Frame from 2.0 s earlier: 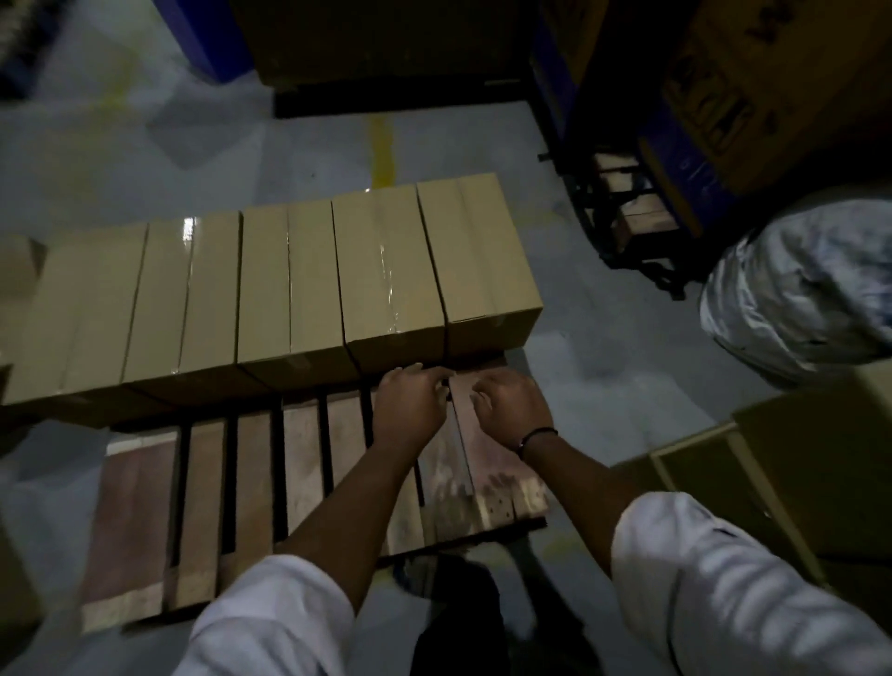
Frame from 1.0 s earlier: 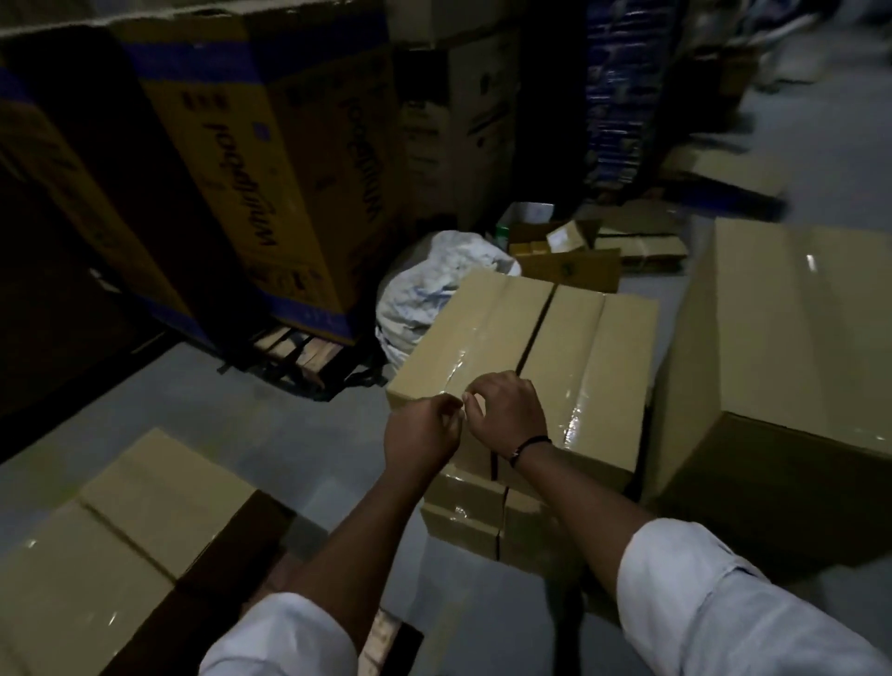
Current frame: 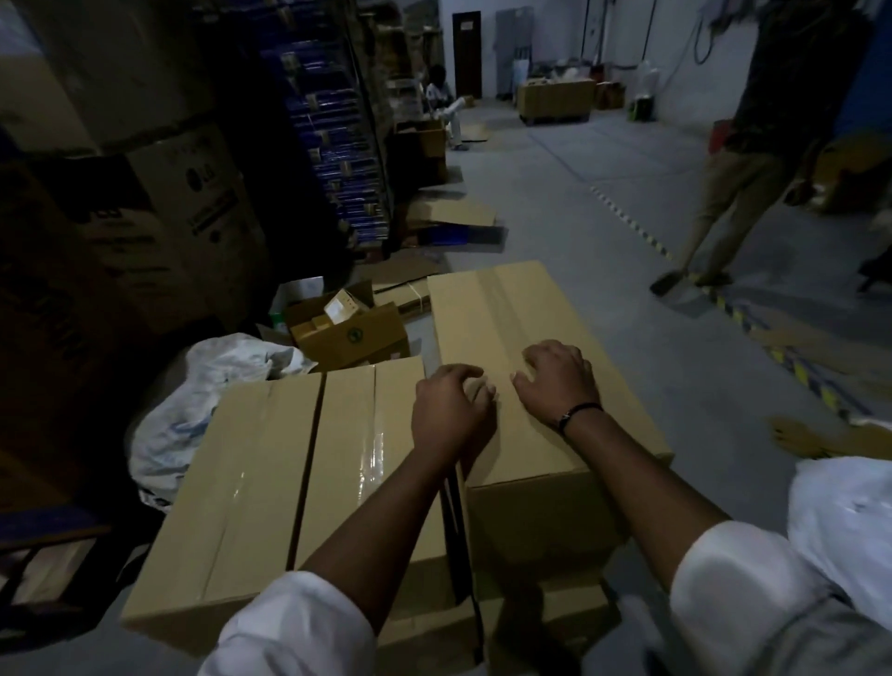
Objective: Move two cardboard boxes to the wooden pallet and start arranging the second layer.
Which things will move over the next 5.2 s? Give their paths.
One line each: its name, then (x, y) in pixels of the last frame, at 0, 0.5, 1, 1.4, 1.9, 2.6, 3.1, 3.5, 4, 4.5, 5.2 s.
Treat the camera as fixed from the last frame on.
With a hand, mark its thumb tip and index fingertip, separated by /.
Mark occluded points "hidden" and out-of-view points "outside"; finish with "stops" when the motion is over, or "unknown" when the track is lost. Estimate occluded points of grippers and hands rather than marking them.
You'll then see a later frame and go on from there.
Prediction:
taped cardboard box: (537, 383) (535, 371) (531, 385) (437, 409) outside outside outside outside outside outside outside
left hand: (494, 382)/(482, 368) (507, 355)/(477, 337) (501, 369)/(468, 345) (416, 397)/(354, 372) outside outside outside outside outside outside outside
right hand: (519, 372)/(528, 355) (522, 338)/(540, 320) (508, 347)/(529, 327) (405, 369)/(424, 324) (90, 631)/(131, 534) outside outside outside outside outside outside

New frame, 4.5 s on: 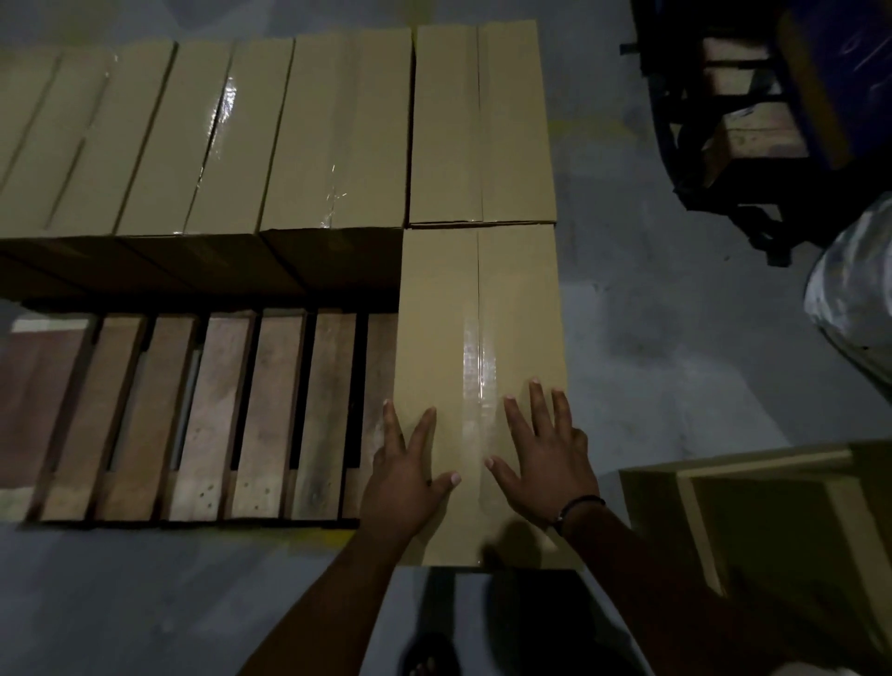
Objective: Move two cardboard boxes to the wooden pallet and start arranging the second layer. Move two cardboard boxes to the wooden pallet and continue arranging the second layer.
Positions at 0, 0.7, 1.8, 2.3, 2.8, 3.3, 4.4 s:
taped cardboard box: (481, 390) (480, 393) (485, 392) (508, 379) stops
left hand: (459, 474)/(428, 405) (462, 561)/(414, 471) (456, 577)/(423, 479) outside unknown
right hand: (490, 453)/(513, 393) (522, 568)/(527, 498) (539, 546)/(588, 497) outside unknown

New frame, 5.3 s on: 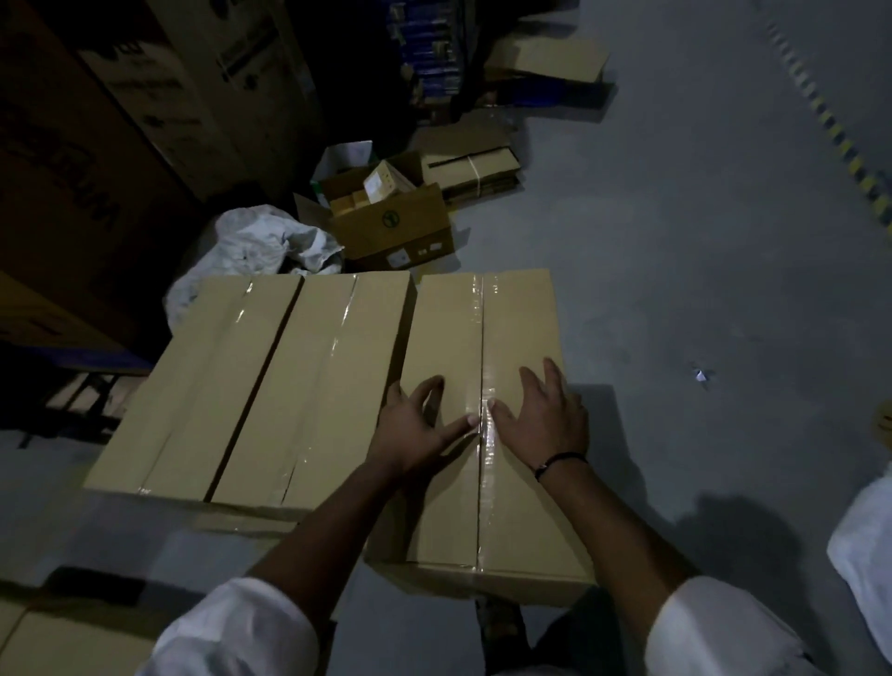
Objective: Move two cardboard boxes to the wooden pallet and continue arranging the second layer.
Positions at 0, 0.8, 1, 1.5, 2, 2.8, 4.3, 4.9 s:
taped cardboard box: (482, 418) (166, 643) outside outside outside outside outside outside
left hand: (475, 417)/(436, 374) outside outside unknown
right hand: (494, 400)/(523, 368) outside/(146, 600) outside outside outside outside outside outside

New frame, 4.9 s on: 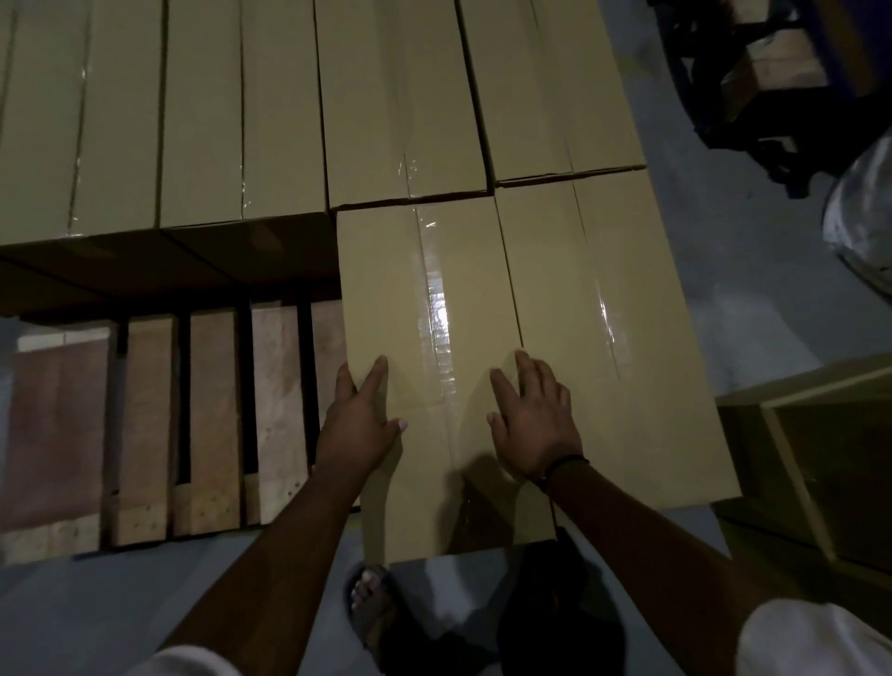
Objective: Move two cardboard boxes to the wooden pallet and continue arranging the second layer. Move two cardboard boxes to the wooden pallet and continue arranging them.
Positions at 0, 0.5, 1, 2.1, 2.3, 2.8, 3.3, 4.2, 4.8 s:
taped cardboard box: (439, 369) (434, 369) (437, 373) (433, 368) (425, 386) (432, 381) (432, 381) (432, 381) hidden
left hand: (403, 420)/(376, 354) (411, 497)/(385, 437) (401, 570)/(378, 471) (415, 577)/(380, 475) (422, 645)/(382, 515) outside unknown
right hand: (494, 413)/(499, 368) (505, 532)/(528, 471) (537, 558)/(534, 478) (504, 549)/(524, 464) (502, 585)/(527, 480) outside unknown

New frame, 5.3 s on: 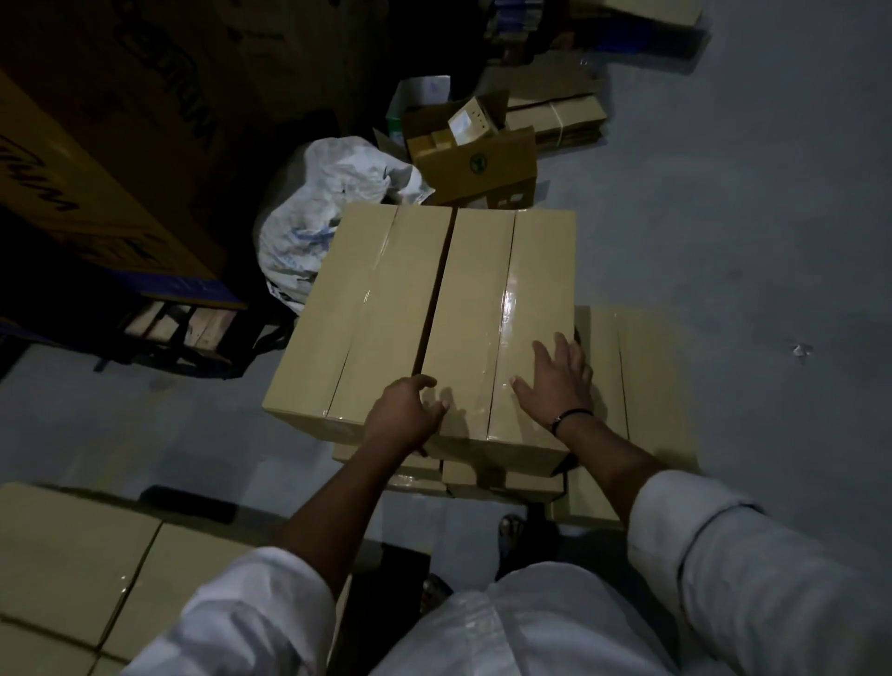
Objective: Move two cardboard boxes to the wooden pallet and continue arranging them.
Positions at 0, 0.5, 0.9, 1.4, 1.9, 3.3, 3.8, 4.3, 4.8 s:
taped cardboard box: (502, 332) (502, 331) (508, 337) (507, 336) (535, 346) outside outside outside outside
left hand: (448, 399)/(432, 377) (465, 390)/(452, 361) (483, 366)/(471, 329) (507, 345)/(485, 291) (542, 352)/(513, 297) outside outside outside outside
right hand: (515, 376)/(536, 343) (515, 344)/(541, 316) (530, 344)/(555, 315) (531, 340)/(554, 312) (548, 331)/(573, 301) outside outside outside outside

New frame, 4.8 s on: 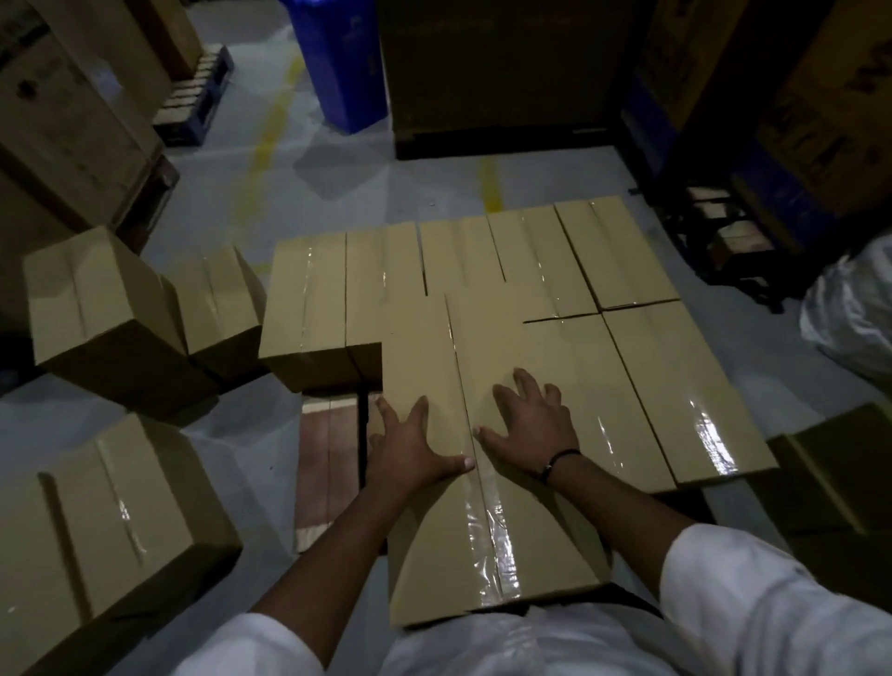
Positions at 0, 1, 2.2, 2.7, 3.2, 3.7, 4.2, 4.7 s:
taped cardboard box: (474, 446) (501, 420) (498, 420) (496, 420) (497, 423) (498, 415) stops
left hand: (474, 462)/(420, 395) (502, 437)/(460, 389) (499, 442)/(467, 407) (501, 522)/(484, 458) (499, 522)/(486, 465) (502, 518)/(487, 464) stops
right hand: (478, 431)/(498, 389) (504, 419)/(518, 382) (516, 448)/(526, 410) (555, 511)/(556, 461) (560, 512)/(558, 473) (571, 514)/(564, 476) (592, 504)/(574, 484) (587, 508)/(575, 485)

